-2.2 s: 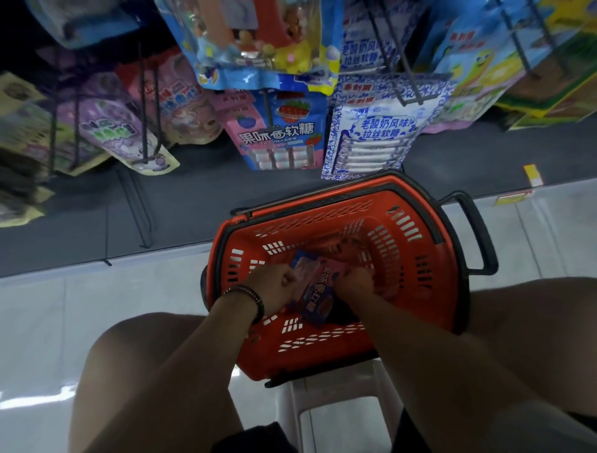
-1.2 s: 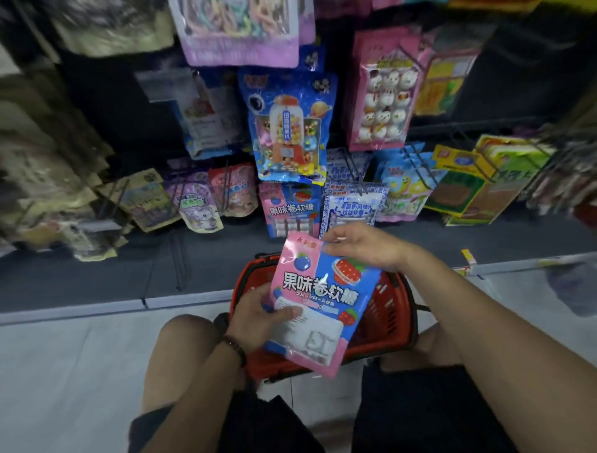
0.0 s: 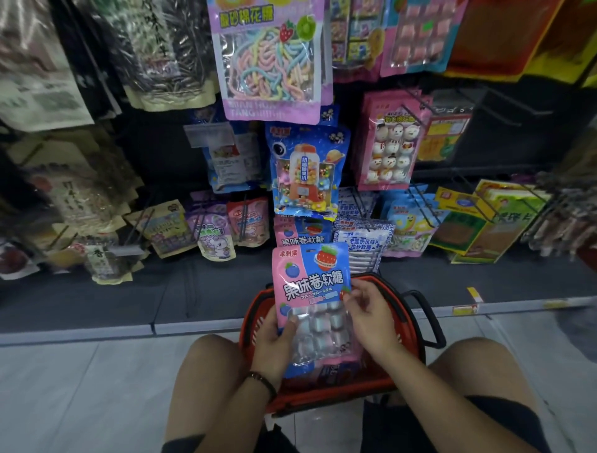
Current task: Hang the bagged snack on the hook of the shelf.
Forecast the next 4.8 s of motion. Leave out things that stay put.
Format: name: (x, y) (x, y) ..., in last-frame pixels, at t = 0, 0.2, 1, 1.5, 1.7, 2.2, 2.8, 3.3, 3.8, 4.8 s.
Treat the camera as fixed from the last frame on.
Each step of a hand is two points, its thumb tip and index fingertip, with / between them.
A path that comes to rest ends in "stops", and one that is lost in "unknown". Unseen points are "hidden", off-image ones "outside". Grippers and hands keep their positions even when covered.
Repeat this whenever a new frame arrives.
pink and blue fruit candy bag: (315, 304) (310, 299) (310, 266) (305, 254) (305, 247) stops
pink and blue fruit candy bag: (325, 352) (325, 352) (325, 352) (325, 352) (325, 352) (325, 352) (325, 352) (331, 351) (331, 353) (331, 327)
left hand: (295, 317)/(297, 303) (290, 313)/(293, 297) (285, 271)/(282, 272) (287, 252)/(290, 253) (286, 247)/(291, 247) (286, 237)/(292, 242) (285, 240)/(274, 243) (312, 321)/(315, 322) (315, 331)/(316, 332) (310, 319)/(304, 309)
right hand: (345, 297)/(346, 285) (346, 291)/(349, 276) (337, 264)/(336, 261) (325, 245)/(321, 242) (324, 242)/(321, 245) (324, 229)/(324, 240) (330, 255)/(329, 249) (351, 339)/(359, 346) (339, 365)/(338, 360) (372, 268)/(348, 280)

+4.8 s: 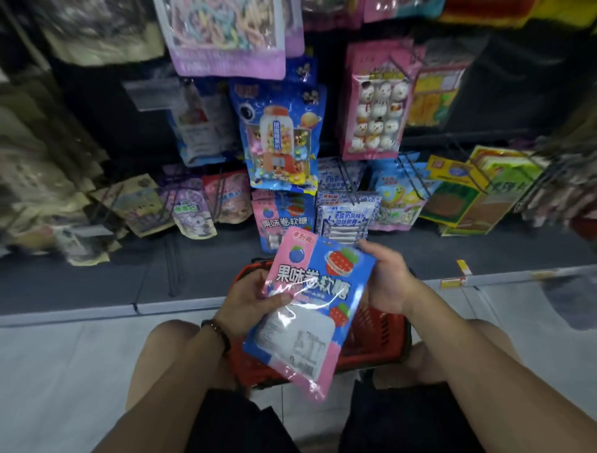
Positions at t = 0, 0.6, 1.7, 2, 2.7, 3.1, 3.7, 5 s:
pink and blue fruit candy bag: (308, 308) (285, 258) (286, 244) (285, 233) (284, 220) (283, 220) (285, 216) (285, 213)
pink and blue fruit candy bag: hidden hidden (321, 347) (321, 347) (321, 347) (321, 347) (321, 347) (318, 330)
left hand: (285, 301)/(279, 290) (320, 291)/(287, 274) (265, 253)/(266, 245) (270, 239)/(271, 237) (269, 209)/(275, 214) (269, 203)/(273, 210) (273, 229)/(267, 231) (300, 313)/(299, 314)
right hand: (349, 246)/(325, 259) (297, 310)/(288, 279) (312, 247)/(312, 243) (305, 231)/(306, 234) (302, 209)/(306, 220) (302, 205)/(307, 217) (311, 233)/(315, 235) (331, 338)/(332, 339)

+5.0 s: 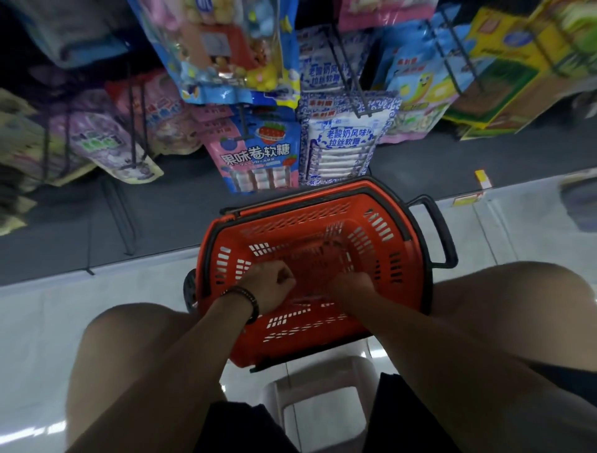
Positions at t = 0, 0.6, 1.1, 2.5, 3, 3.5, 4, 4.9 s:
pink and blue fruit candy bag: (315, 285) (284, 323) (300, 292) (261, 211) (260, 169) (255, 159) (254, 155) (248, 132)
left hand: (291, 278)/(290, 277) (272, 283)/(257, 272) (281, 303)/(270, 280) (233, 220)/(234, 215) (232, 173)/(233, 174) (230, 145)/(233, 147) (228, 135)/(208, 156) (255, 146)/(232, 130)
right hand: (331, 291)/(332, 289) (346, 269)/(345, 281) (373, 237)/(335, 247) (298, 206)/(296, 200) (285, 157)/(284, 162) (279, 138)/(282, 147) (286, 141)/(304, 144) (254, 133)/(266, 113)

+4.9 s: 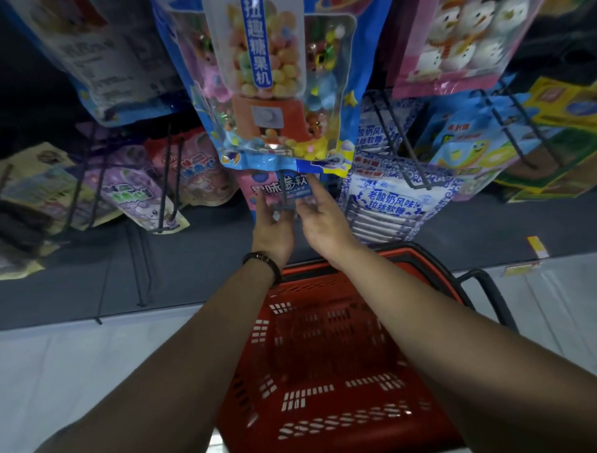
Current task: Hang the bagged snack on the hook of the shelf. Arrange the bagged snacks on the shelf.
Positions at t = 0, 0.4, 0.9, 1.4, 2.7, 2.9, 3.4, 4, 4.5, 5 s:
white and blue yogurt candy bag: (394, 201) (394, 201) (394, 200) (394, 180) (439, 163) stops
blue gumball machine candy bag: (264, 56) (264, 56) (264, 56) (264, 56) (264, 56) (264, 56) (262, 10) (268, 7) (269, 8) (266, 55)
left hand: (290, 207)/(266, 188) (298, 207)/(270, 189) (368, 252)/(367, 241) (399, 225)/(372, 176) (371, 232)/(384, 221) (320, 181)/(298, 98) (264, 133)/outside (285, 80)/outside (279, 110)/outside unknown
right hand: (291, 195)/(304, 174) (299, 204)/(305, 178) (408, 229)/(403, 221) (398, 195)/(405, 165) (416, 231)/(401, 217) (427, 187)/(401, 123) (293, 70)/outside (294, 44)/outside (309, 105)/outside unknown

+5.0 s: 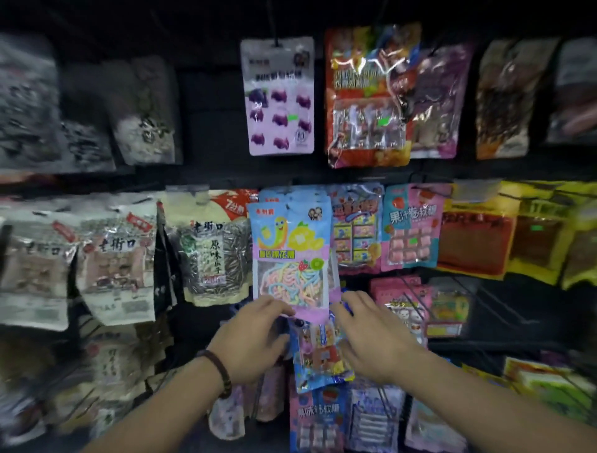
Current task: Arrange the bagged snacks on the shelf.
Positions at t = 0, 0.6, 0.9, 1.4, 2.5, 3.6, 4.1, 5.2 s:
pastel marshmallow rope bag: (291, 257) (291, 257) (293, 250) stops
left hand: (287, 332)/(293, 311) (283, 273)/(295, 228) (287, 274)/(296, 225) (285, 262)/(294, 216) (222, 279)/(200, 229) (199, 269)/(199, 238) (134, 294)/(117, 255) (142, 295)/(118, 254)
right hand: (343, 342)/(336, 310) (308, 280)/(302, 235) (308, 269)/(306, 228) (307, 258)/(307, 215) (216, 287)/(208, 226) (203, 271)/(204, 236) (138, 304)/(126, 257) (156, 288)/(142, 251)

